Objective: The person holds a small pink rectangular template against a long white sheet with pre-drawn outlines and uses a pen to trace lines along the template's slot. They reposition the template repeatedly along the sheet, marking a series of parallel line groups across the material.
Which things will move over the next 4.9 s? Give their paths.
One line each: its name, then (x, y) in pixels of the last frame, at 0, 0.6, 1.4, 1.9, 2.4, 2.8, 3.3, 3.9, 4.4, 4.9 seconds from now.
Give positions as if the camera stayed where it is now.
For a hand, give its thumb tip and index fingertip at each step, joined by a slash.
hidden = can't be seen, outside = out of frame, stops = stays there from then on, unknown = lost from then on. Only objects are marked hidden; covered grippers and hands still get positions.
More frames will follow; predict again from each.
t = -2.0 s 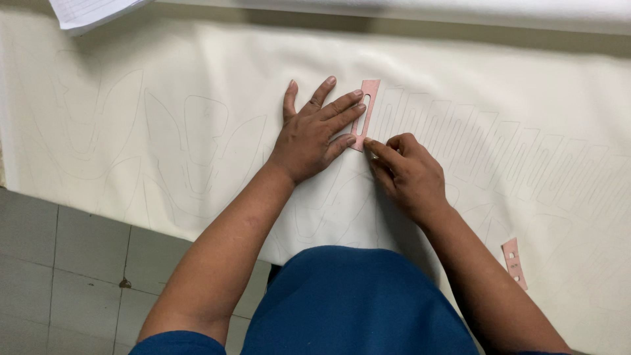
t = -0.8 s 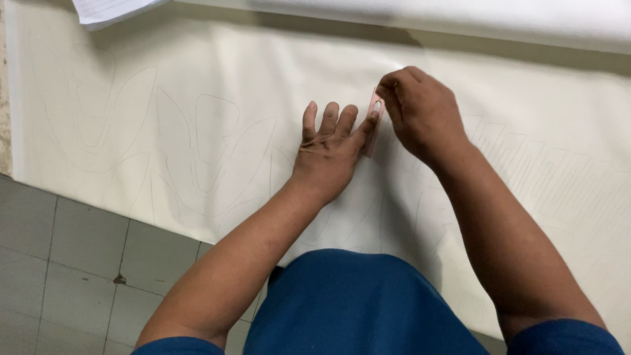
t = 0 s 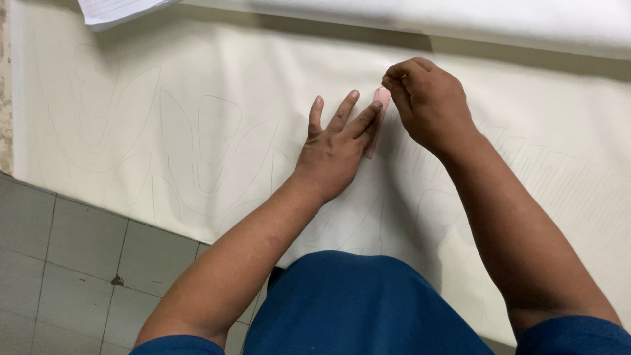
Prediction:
pink template with long slot: (377, 122) (376, 124) (378, 123) (378, 124) (378, 124) (378, 123) (370, 114) (361, 111) (359, 113) (358, 116)
thin yellow pen: (383, 87) (381, 150) (371, 151) (402, 114) (386, 136) (389, 114) (405, 199) (411, 207) stops
left hand: (353, 139)/(380, 113) (364, 143)/(377, 125) (366, 156)/(371, 127) (370, 158)/(380, 96) (372, 157)/(380, 97) (369, 156)/(380, 95) (363, 141)/(382, 113) (358, 140)/(372, 99) (354, 140)/(364, 102) (349, 142)/(361, 107)
right hand: (386, 79)/(389, 76) (386, 158)/(389, 153) (375, 158)/(376, 151) (397, 112)/(400, 110) (389, 135)/(393, 134) (390, 115)/(393, 113) (401, 199)/(403, 184) (410, 199)/(412, 184) (406, 206)/(411, 191) (407, 210)/(412, 197)

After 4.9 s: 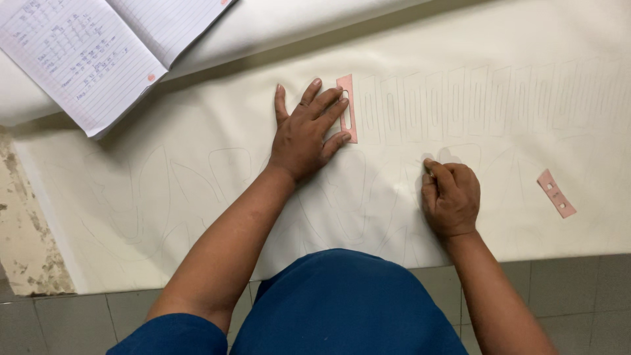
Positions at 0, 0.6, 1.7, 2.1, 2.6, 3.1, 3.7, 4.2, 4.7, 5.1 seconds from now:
pink template with long slot: (347, 109) (351, 113) (356, 115) stops
thin yellow pen: (431, 174) hidden (369, 81) (370, 112) (377, 154) (364, 149) (369, 108) (360, 90) (371, 100) (369, 132)
left hand: (349, 136)/(346, 101) (350, 140)/(349, 106) (357, 141)/(356, 109) (357, 141)/(357, 109) (353, 139)/(352, 126) (342, 148)/(351, 125) (359, 144)/(351, 106) (361, 145)/(354, 117) (360, 143)/(351, 123) (358, 144)/(351, 122)
right hand: (427, 173)/(426, 160) (431, 134)/(423, 128) (371, 76)/(374, 76) (374, 118)/(376, 116) (381, 159)/(382, 157) (363, 151)/(365, 149) (368, 104)/(370, 102) (360, 90)/(364, 88) (370, 98)/(373, 96) (371, 132)/(375, 131)

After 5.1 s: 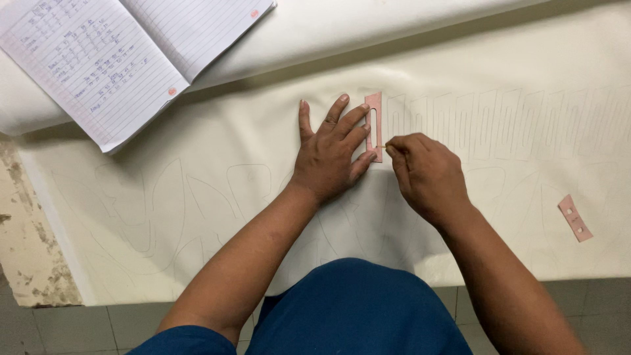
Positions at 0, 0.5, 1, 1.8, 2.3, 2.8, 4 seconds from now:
pink template with long slot: (374, 127) (374, 126) (342, 122) (348, 127) (348, 128) (352, 130) (354, 128)
thin yellow pen: (387, 147) (399, 121) (416, 164) (415, 164) (421, 158) (378, 93) (374, 171)
left hand: (373, 156)/(367, 133) (375, 154)/(374, 124) (343, 151)/(345, 122) (347, 158)/(346, 124) (349, 159)/(347, 125) (351, 157)/(352, 125) (351, 155)/(347, 136)
right hand: (390, 147)/(394, 146) (401, 118)/(402, 120) (412, 165)/(416, 161) (412, 164)/(415, 163) (418, 155)/(416, 148) (380, 91)/(374, 88) (378, 179)/(376, 176)

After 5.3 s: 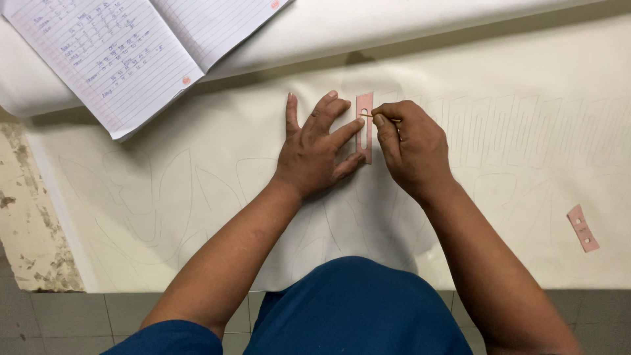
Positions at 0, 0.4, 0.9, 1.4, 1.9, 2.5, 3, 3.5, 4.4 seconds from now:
thin yellow pen: (379, 117) (372, 101) (375, 145) (375, 109) (419, 188) hidden hidden hidden (367, 147)
left hand: (363, 159)/(360, 124) (365, 157)/(360, 123) (365, 158)/(358, 127) (365, 155)/(359, 125) (359, 140)/(356, 107) (284, 189)/(278, 156) (199, 179)/(176, 143) (136, 30)/(91, 4) (320, 146)/(316, 108)
right hand: (378, 117)/(380, 114) (377, 102)/(378, 101) (378, 149)/(379, 146) (376, 113)/(378, 111) (416, 188)/(415, 180) (422, 209)/(432, 190) (435, 205)/(442, 190) (448, 209)/(459, 194) (362, 144)/(362, 120)

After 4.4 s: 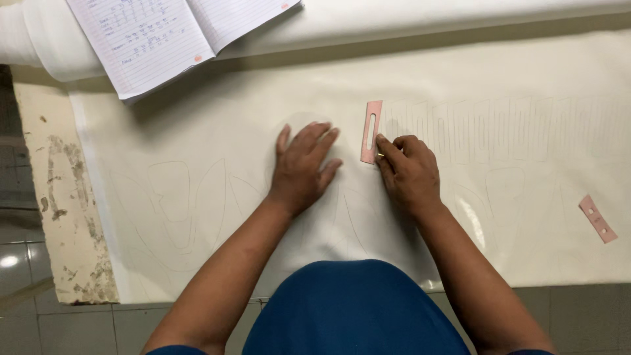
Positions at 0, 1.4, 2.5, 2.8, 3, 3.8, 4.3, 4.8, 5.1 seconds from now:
pink template with long slot: (372, 131) (359, 133) stops
thin yellow pen: (381, 156) (402, 156) (393, 156) (398, 121) (384, 98) (374, 100) (380, 168) (371, 169) (366, 165)
left hand: (336, 159)/(331, 125) (358, 161)/(356, 125) (359, 161)/(355, 126) (363, 161)/(357, 124) (365, 160)/(359, 123) (367, 159)/(361, 121) (363, 160)/(360, 131) (356, 149)/(360, 137) (359, 165)/(359, 137)
right hand: (376, 154)/(374, 131) (400, 159)/(397, 138) (391, 155)/(384, 141) (396, 103)/(391, 100) (376, 86)/(372, 85) (367, 85)/(372, 87) (383, 170)/(385, 169) (375, 174)/(374, 172) (369, 166)/(371, 163)

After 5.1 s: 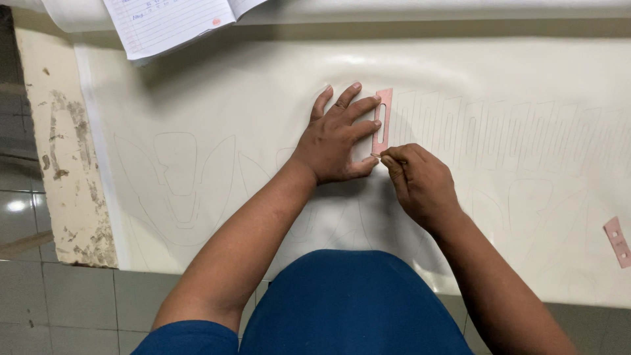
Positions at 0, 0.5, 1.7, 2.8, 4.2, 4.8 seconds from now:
pink template with long slot: (383, 122) (382, 125) (383, 124) (359, 116) (358, 106) (362, 105)
thin yellow pen: (382, 157) (389, 108) (390, 140) (440, 150) (437, 154) (442, 150)
left hand: (374, 155)/(378, 126) (386, 152)/(384, 95) (385, 151)/(380, 116) (359, 135)/(372, 109) (358, 122)/(368, 88) (239, 122)/(234, 94)
right hand: (385, 158)/(387, 155) (388, 103)/(392, 101) (389, 134)/(394, 134) (431, 140)/(435, 143) (425, 140)/(432, 142) (431, 138)/(436, 142)

